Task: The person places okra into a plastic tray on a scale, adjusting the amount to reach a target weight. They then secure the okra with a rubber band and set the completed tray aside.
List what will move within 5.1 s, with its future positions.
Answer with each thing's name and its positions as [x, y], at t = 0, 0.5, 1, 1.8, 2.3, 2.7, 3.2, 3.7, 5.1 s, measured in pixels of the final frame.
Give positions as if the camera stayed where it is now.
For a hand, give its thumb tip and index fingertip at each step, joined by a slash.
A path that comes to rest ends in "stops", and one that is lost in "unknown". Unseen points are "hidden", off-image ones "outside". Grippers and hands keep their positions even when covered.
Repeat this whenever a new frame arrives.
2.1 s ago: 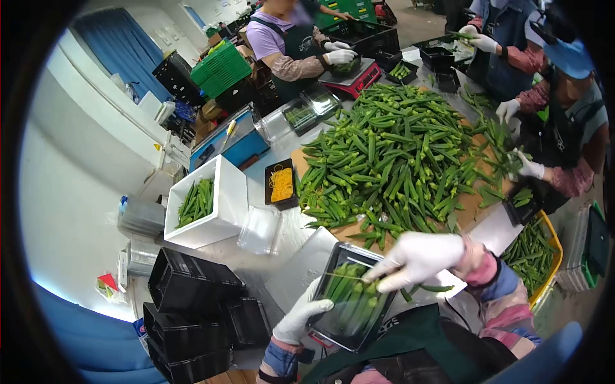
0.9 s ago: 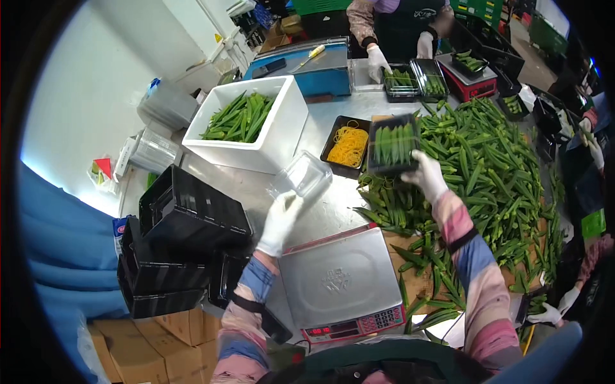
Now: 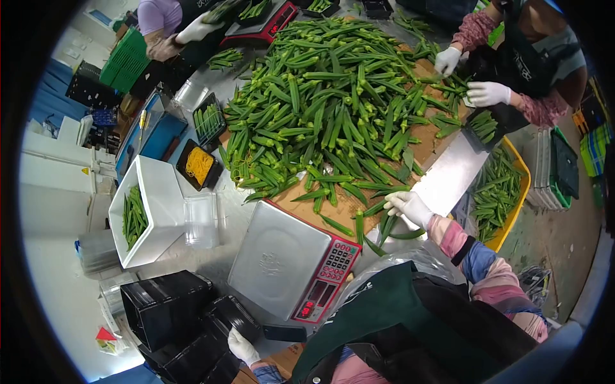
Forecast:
empty black plastic tray: [234, 319] [236, 319] [227, 322] [268, 264] stops
bunch of okra pods: hidden hidden hidden hidden [404, 160] [371, 199] [373, 197] [358, 199] [354, 205]
left hand: [233, 328]/[236, 326] [228, 326]/[234, 326] [218, 338]/[213, 338] [299, 272]/[288, 262] [385, 193]/[372, 177] [386, 211]/[384, 202] [393, 196]/[385, 184] [377, 202]/[379, 199] [370, 204]/[364, 192]
right hand: [390, 198]/[385, 198] [394, 194]/[388, 196] [482, 150]/[488, 148] [383, 126]/[392, 127] [405, 165]/[391, 161] [396, 141]/[408, 136] [397, 184]/[389, 184] [397, 140]/[404, 135] [411, 130]/[402, 125]

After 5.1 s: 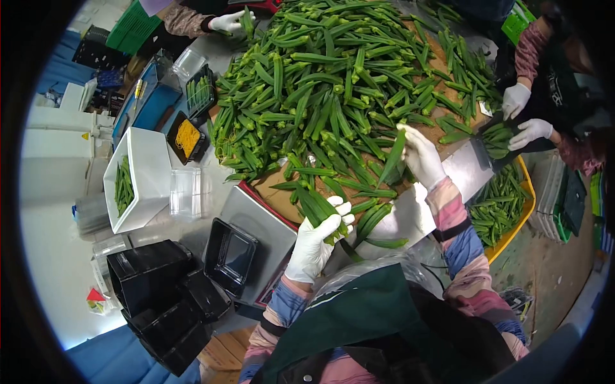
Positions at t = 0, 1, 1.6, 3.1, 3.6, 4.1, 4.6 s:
empty black plastic tray: [231, 255] [231, 255] [231, 255] [187, 277] [193, 310] stops
black plastic tray of okra: [497, 141] [497, 141] [497, 141] [246, 276] [221, 299] stops
bunch of okra pods: [320, 213] [311, 205] [337, 211] [182, 312] [184, 339] [223, 305] [244, 291]
left hand: [336, 217]/[336, 200] [327, 210]/[325, 190] [355, 220]/[358, 207] [194, 311]/[193, 313] [189, 332]/[186, 334] [231, 306]/[225, 287] [233, 300]/[245, 283]
right hand: [407, 134]/[399, 126] [345, 237]/[335, 233] [400, 201]/[397, 207] [314, 223]/[321, 221] [313, 226]/[313, 220] [265, 310]/[251, 285] [253, 268]/[240, 260]

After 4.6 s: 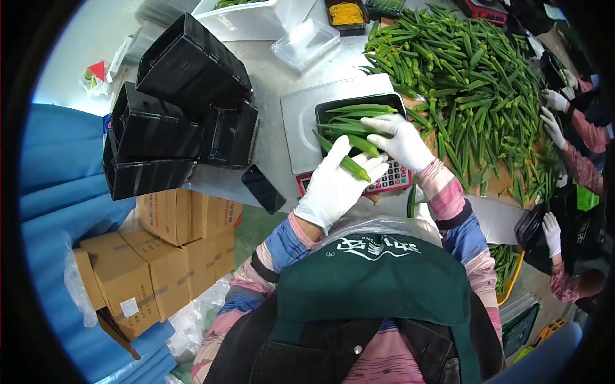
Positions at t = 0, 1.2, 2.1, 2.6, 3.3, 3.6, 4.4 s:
bunch of okra pods: [347, 149] [361, 127] [361, 127] [361, 127] [363, 124] [356, 116] hidden
single okra pod: hidden hidden [376, 116] [449, 132] hidden hidden hidden
single okra pod: hidden hidden [320, 111] [379, 119] [366, 113] hidden hidden
left hand: [344, 143]/[367, 139] [343, 115]/[343, 101] [310, 136]/[306, 119] [267, 119]/[265, 107] [343, 141]/[332, 110] [298, 96]/[294, 81] [309, 56]/[305, 59]
right hand: [372, 138]/[365, 121] [406, 135]/[412, 125] [387, 135]/[390, 113] [471, 144]/[468, 140] [392, 136]/[388, 116] [383, 126]/[375, 110] [434, 138]/[431, 128]

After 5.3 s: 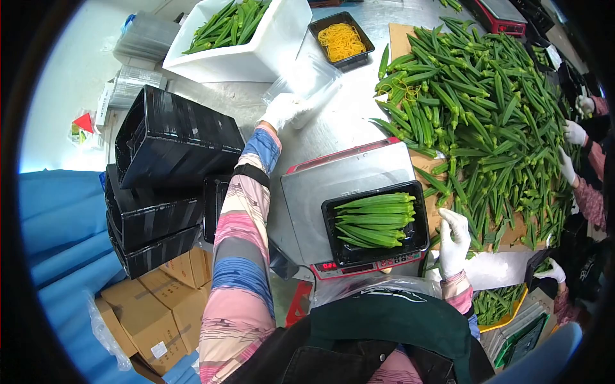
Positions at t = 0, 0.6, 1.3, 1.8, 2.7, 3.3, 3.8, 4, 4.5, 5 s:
clear plastic lid: [304, 87] [303, 87] [303, 84] [301, 90] [373, 227] [379, 212] [376, 220] stops
left hand: [308, 107]/[307, 107] [313, 103]/[310, 103] [302, 89]/[298, 86] [280, 86]/[283, 87] [324, 207]/[313, 181] [342, 204]/[339, 184] [325, 219]/[301, 194] [328, 261]/[324, 242] [332, 262]/[335, 251] [314, 243]/[315, 227]
right hand: [444, 223]/[442, 213] [441, 223]/[440, 213] [446, 225]/[446, 216] [464, 220]/[480, 196] [418, 200]/[425, 172] [419, 196]/[417, 175] [434, 234]/[433, 218] [429, 238]/[423, 233] [428, 239]/[421, 229] [439, 210]/[431, 206]

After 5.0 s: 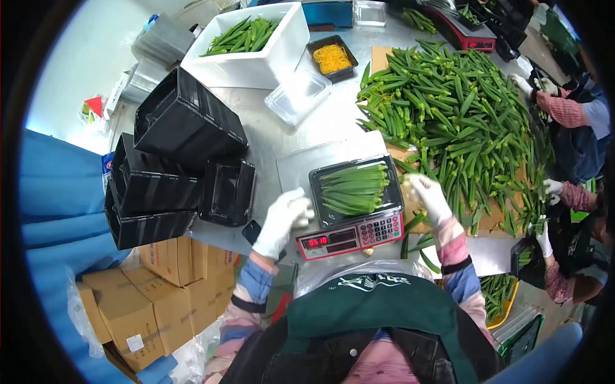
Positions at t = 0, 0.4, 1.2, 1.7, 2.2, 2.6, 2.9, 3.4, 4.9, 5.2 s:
black plastic tray of okra: [356, 190] [357, 192] [299, 148] [305, 153] [351, 157] [377, 230] [381, 237] [368, 215] [345, 181] [345, 180]
clear plastic lid: [356, 189] [357, 191] [299, 148] [305, 153] [351, 157] [377, 230] [381, 237] [368, 215] [345, 181] [345, 180]
yellow rubber band: hidden hidden hidden hidden hidden [400, 193] [399, 173] [350, 247] [345, 189] [346, 187]
left hand: [303, 203]/[304, 195] [310, 175]/[320, 174] [288, 176]/[295, 159] [295, 180]/[296, 162] [332, 188]/[342, 166] [348, 247]/[358, 201] [355, 253]/[361, 200] [341, 223]/[342, 205] [312, 223]/[314, 218] [316, 223]/[321, 219]
right hand: [410, 179]/[404, 179] [392, 152]/[381, 154] [366, 95]/[370, 95] [362, 95]/[362, 94] [375, 167]/[365, 160] [417, 142]/[395, 142] [424, 176]/[407, 174] [377, 294]/[375, 282] [384, 208]/[378, 212] [382, 210]/[376, 210]

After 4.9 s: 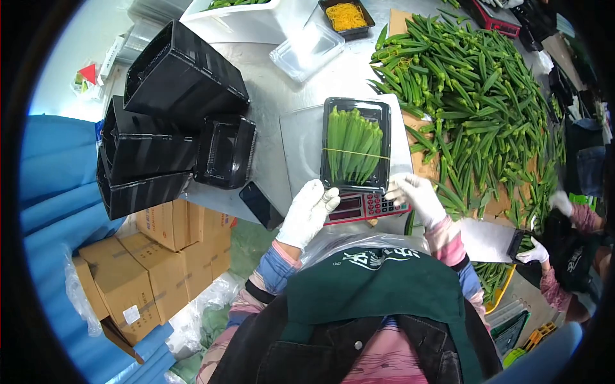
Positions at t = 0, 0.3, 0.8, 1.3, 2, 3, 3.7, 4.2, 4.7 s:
empty black plastic tray: [225, 151] [225, 151] [225, 151] [225, 151] [225, 151] [225, 151] [231, 149] [216, 146] [338, 147]
black plastic tray of okra: [356, 145] [355, 143] [357, 143] [355, 150] [346, 115] [398, 17] stops
clear plastic lid: [356, 145] [355, 143] [357, 143] [355, 150] [346, 115] [398, 17] stops
yellow rubber band: [356, 154] [356, 151] [358, 151] [357, 168] [357, 113] hidden hidden hidden hidden
left hand: [317, 188]/[319, 184] [321, 189]/[326, 185] [310, 119]/[314, 117] [322, 104]/[334, 103] [289, 86]/[307, 81] [235, 117]/[238, 113] [242, 156]/[237, 152] [216, 152]/[213, 151] [342, 173]/[343, 155]
right hand: [396, 179]/[388, 182] [393, 181]/[387, 179] [403, 121]/[398, 117] [392, 101]/[387, 107] [395, 126]/[385, 115] [446, 106]/[440, 103] [440, 214]/[436, 212] [444, 229]/[440, 225] [440, 209]/[437, 204]

